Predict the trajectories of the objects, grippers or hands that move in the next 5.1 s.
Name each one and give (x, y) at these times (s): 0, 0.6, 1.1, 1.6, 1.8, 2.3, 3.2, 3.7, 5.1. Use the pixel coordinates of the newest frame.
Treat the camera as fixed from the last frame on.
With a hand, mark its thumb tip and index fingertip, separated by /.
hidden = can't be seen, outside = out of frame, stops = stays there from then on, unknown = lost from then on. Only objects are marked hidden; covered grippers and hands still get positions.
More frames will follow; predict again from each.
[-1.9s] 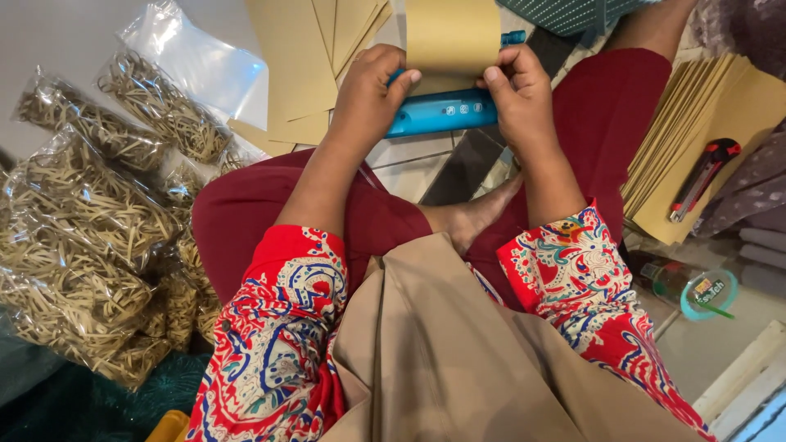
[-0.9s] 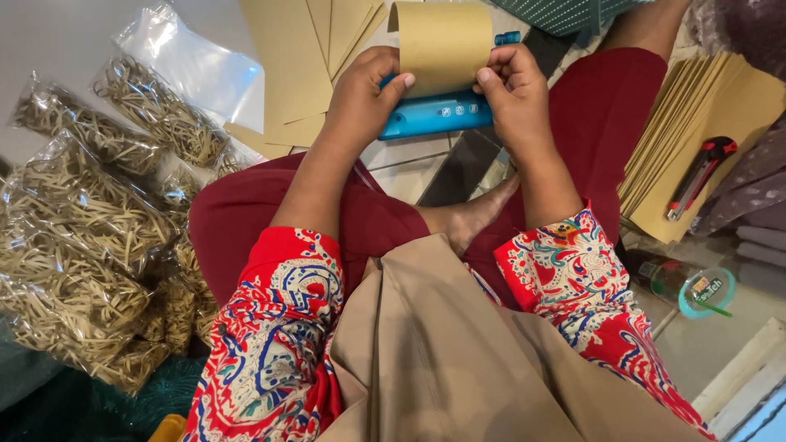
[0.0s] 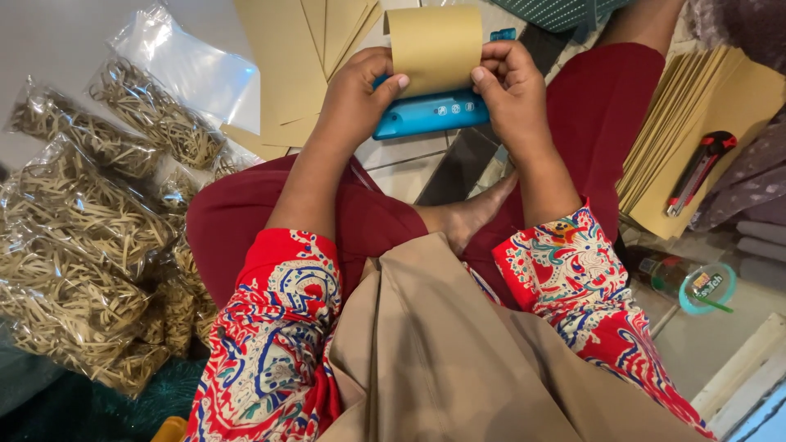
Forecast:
blue hand-crank paper shredder: (432, 109) (432, 109) (432, 109) (432, 109) (436, 107) (434, 108) (432, 98) (428, 93) (430, 118)
brown paper strip: (435, 47) (429, 49) (429, 50) (429, 51) (431, 52) (429, 50) (436, 43) (439, 39) (434, 65)
left hand: (404, 78)/(400, 82) (405, 78)/(395, 85) (405, 79)/(398, 83) (406, 80)/(399, 82) (406, 80)/(399, 85) (406, 81)/(394, 89) (389, 84)/(375, 47) (384, 79)/(356, 42) (458, 143)/(471, 126)
right hand: (477, 69)/(477, 54) (475, 71)/(482, 43) (475, 72)/(482, 42) (501, 86)/(513, 51) (462, 125)/(499, 67) (459, 125)/(502, 66) (451, 125)/(478, 86) (447, 125)/(477, 76) (476, 144)/(508, 87)

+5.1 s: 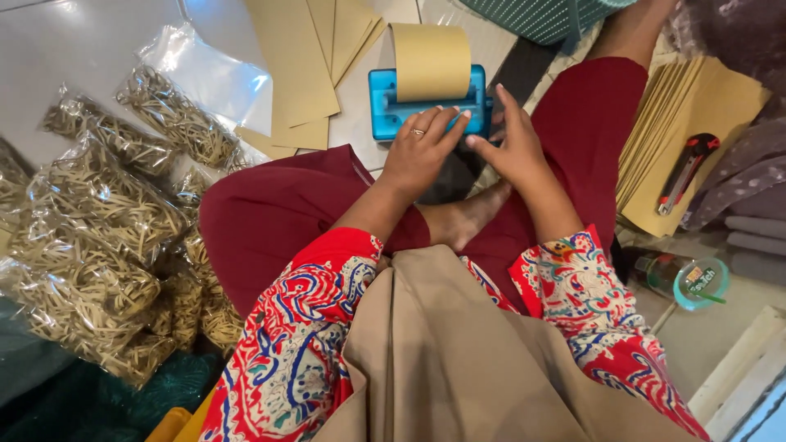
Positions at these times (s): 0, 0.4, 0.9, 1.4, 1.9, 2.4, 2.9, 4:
brown paper strip: (431, 61) (433, 56) (430, 58) (428, 73) (428, 70) (431, 63) (427, 59) (431, 36)
right hand: (472, 140)/(500, 86) (495, 143)/(504, 132) (495, 44)/(505, 43) (486, 133)/(489, 133) (498, 144)/(498, 134) (513, 54)/(522, 51) (483, 111)/(484, 103) (503, 47)/(515, 38)

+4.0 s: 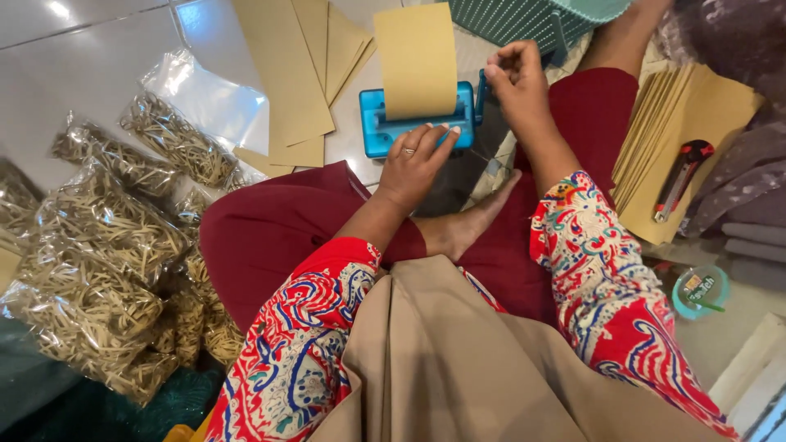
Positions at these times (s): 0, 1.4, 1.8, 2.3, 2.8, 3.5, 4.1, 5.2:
brown paper strip: (416, 61) (426, 84) (426, 92) (425, 101) (426, 108) (424, 106) (423, 112) (419, 112)
right hand: (490, 67)/(500, 58) (502, 142)/(496, 141) (499, 61)/(500, 67) (474, 114)/(472, 111) (487, 165)/(485, 158) (488, 59)/(505, 53) (471, 124)/(470, 125) (488, 59)/(498, 51)

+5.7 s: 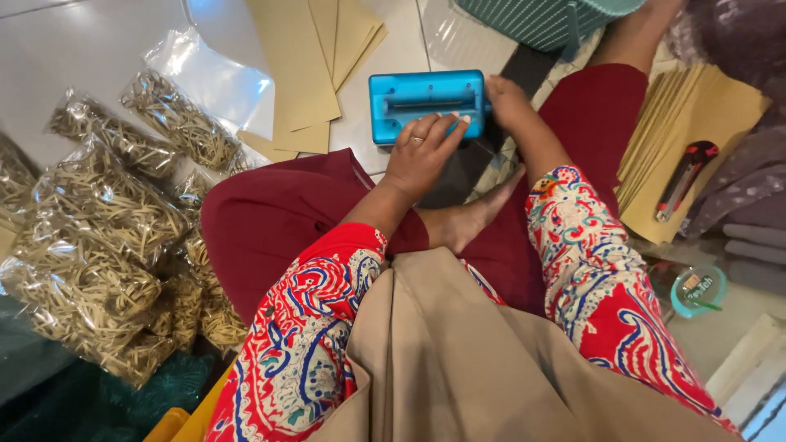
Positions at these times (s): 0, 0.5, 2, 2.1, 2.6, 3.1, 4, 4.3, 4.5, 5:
brown paper strip: (293, 60) (293, 60) (287, 29) (285, 20) outside (446, 28) (442, 49) (441, 40) (440, 37) (438, 51)
left hand: (446, 138)/(467, 121) (456, 140)/(469, 128) (271, 54)/(256, 38) (269, 47)/(256, 34) outside/(311, 1) (402, 74)/(401, 80) (407, 76)/(404, 90) stops
right hand: (483, 77)/(479, 80) (489, 131)/(484, 151) (480, 141)/(480, 142) (479, 140)/(484, 146) (524, 89)/(511, 80) (479, 75)/(481, 85) (473, 71)/(473, 79) (470, 72)/(469, 80) stops

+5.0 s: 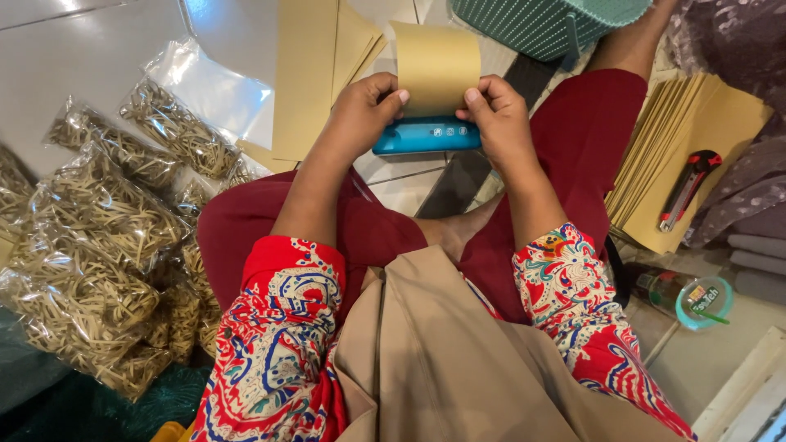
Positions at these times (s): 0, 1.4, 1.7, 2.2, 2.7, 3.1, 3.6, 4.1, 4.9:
brown paper strip: (437, 68) (436, 78) (435, 82) (434, 82) (433, 87) (432, 82) (432, 82) (432, 79) (430, 85)
left hand: (404, 95)/(402, 107) (406, 92)/(409, 93) (406, 92)/(407, 96) (407, 95)/(404, 102) (406, 96)/(404, 97) (386, 94)/(370, 67) (463, 170)/(480, 144) (463, 163)/(478, 138) (469, 157)/(476, 144)
right hand: (468, 90)/(467, 98) (476, 161)/(484, 105) (474, 164)/(486, 100) (489, 154)/(483, 97) (485, 146)/(486, 101) (488, 149)/(489, 103) (490, 150)/(489, 103) (508, 130)/(522, 116) (488, 127)/(487, 122)

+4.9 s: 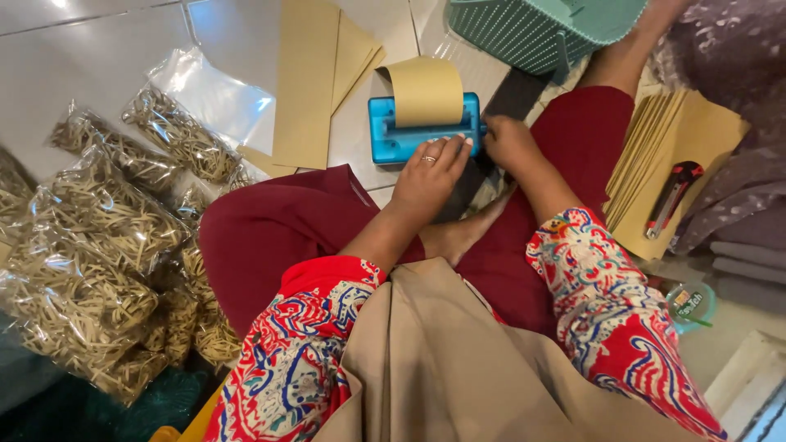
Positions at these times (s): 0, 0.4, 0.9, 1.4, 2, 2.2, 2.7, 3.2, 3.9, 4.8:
brown paper strip: (425, 91) (424, 91) (425, 91) (424, 90) (424, 73) (425, 70) (421, 63) (431, 57) (442, 152) (440, 125)
right hand: (481, 132)/(480, 127) (490, 175)/(489, 163) (506, 116)/(500, 117) (479, 94)/(484, 98) (495, 171)/(493, 156) (504, 145)/(502, 135) (491, 68)/(498, 73) (480, 144)/(488, 148) (513, 92)/(511, 91) (490, 159)/(490, 163)

